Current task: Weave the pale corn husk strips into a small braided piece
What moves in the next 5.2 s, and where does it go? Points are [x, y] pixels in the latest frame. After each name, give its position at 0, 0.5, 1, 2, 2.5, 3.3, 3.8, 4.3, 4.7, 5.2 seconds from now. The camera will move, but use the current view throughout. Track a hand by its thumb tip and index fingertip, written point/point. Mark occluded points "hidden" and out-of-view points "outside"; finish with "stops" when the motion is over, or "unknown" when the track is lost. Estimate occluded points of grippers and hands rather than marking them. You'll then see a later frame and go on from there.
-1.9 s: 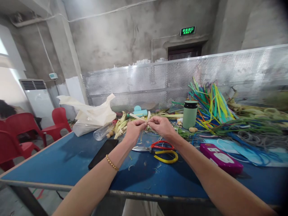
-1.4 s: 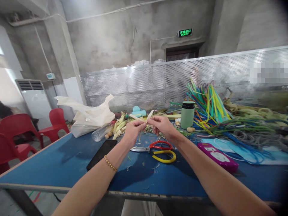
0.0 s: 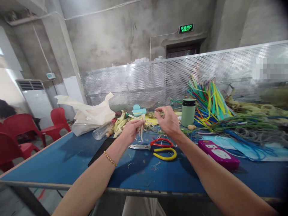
pale corn husk strip braid: [142, 125] [144, 123] [144, 121] [143, 120] [141, 121] [147, 125] [148, 124] [148, 126] stops
left hand: [146, 121]/[144, 122] [146, 120]/[145, 122] [145, 120]/[145, 124] [144, 120]/[146, 123] [143, 119]/[144, 122] [150, 125]/[148, 130] [153, 128]/[147, 134] [155, 131]/[148, 136] [150, 126]/[145, 131] [150, 126]/[146, 130]
right hand: [156, 113]/[156, 111] [145, 125]/[145, 128] [145, 124]/[146, 124] [142, 122]/[145, 125] [144, 121]/[146, 127] [151, 115]/[150, 116] [147, 122]/[149, 125] [148, 121]/[149, 126] [149, 128]/[150, 131] [149, 127]/[150, 129]

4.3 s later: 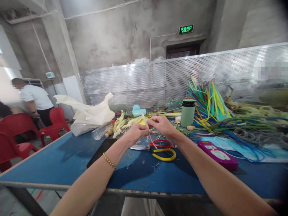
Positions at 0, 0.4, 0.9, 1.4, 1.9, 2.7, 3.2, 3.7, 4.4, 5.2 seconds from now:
left hand: [154, 131]/[148, 137] [149, 127]/[144, 131] [149, 126]/[145, 130] [148, 128]/[143, 132] [146, 124]/[143, 124] [148, 123]/[146, 123] [147, 122]/[146, 123] [148, 123]/[147, 123] [150, 124]/[147, 128] [151, 126]/[148, 128]
right hand: [147, 121]/[149, 127] [149, 128]/[150, 132] [148, 127]/[150, 130] [146, 127]/[149, 130] [146, 124]/[144, 128] [147, 123]/[146, 125] [147, 122]/[146, 124] [147, 118]/[149, 122] stops

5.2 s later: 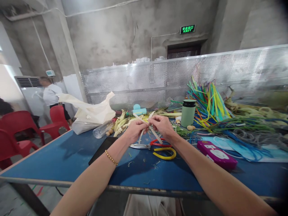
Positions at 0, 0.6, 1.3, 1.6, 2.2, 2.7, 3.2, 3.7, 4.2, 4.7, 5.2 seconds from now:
left hand: [152, 125]/[149, 128] [154, 130]/[152, 133] [153, 131]/[151, 134] [153, 134]/[150, 136] [152, 129]/[148, 132] [149, 123]/[148, 127] [149, 127]/[146, 128] [150, 126]/[145, 128] [147, 124]/[145, 125] [147, 123]/[146, 122] [148, 123]/[147, 124]
right hand: [149, 119]/[151, 124] [148, 125]/[149, 128] [148, 124]/[149, 126] [147, 126]/[149, 128] [148, 121]/[149, 125] [150, 124]/[149, 126] [150, 126]/[149, 128] [148, 125]/[147, 127] [152, 118]/[152, 118] [147, 125]/[148, 129] [146, 125]/[147, 127]

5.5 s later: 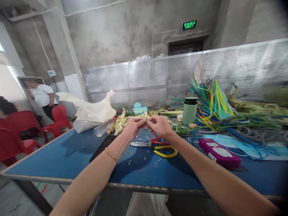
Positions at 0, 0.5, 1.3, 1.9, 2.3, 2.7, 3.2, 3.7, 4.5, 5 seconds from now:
pale corn husk strip braid: [146, 119] [144, 119] [147, 121] [148, 122] [149, 123] [149, 124] [146, 122] [146, 122] [144, 121] [149, 125]
left hand: [149, 121]/[148, 120] [147, 119]/[146, 121] [149, 121]/[148, 121] [151, 121]/[148, 123] [152, 122]/[149, 124] [153, 122]/[149, 125] [149, 120]/[148, 123] [149, 122]/[146, 123] [148, 120]/[145, 122] [152, 127]/[151, 127]
right hand: [147, 122]/[148, 124] [145, 123]/[146, 128] [150, 115]/[152, 122] [148, 117]/[152, 122] [148, 117]/[152, 122] [147, 117]/[152, 123] [146, 122]/[149, 126] [147, 123]/[149, 124] [147, 121]/[147, 123] [149, 121]/[150, 124]

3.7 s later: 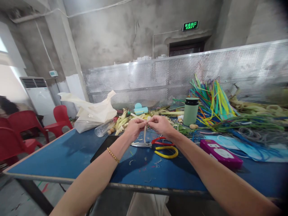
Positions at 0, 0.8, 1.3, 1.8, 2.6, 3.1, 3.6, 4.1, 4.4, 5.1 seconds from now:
left hand: [150, 122]/[147, 123] [149, 120]/[146, 122] [153, 127]/[152, 128] [155, 129]/[151, 130] [154, 126]/[151, 129] [154, 127]/[151, 130] [155, 130]/[152, 132] [151, 124]/[151, 126] [149, 124]/[148, 123] [149, 123]/[147, 124]

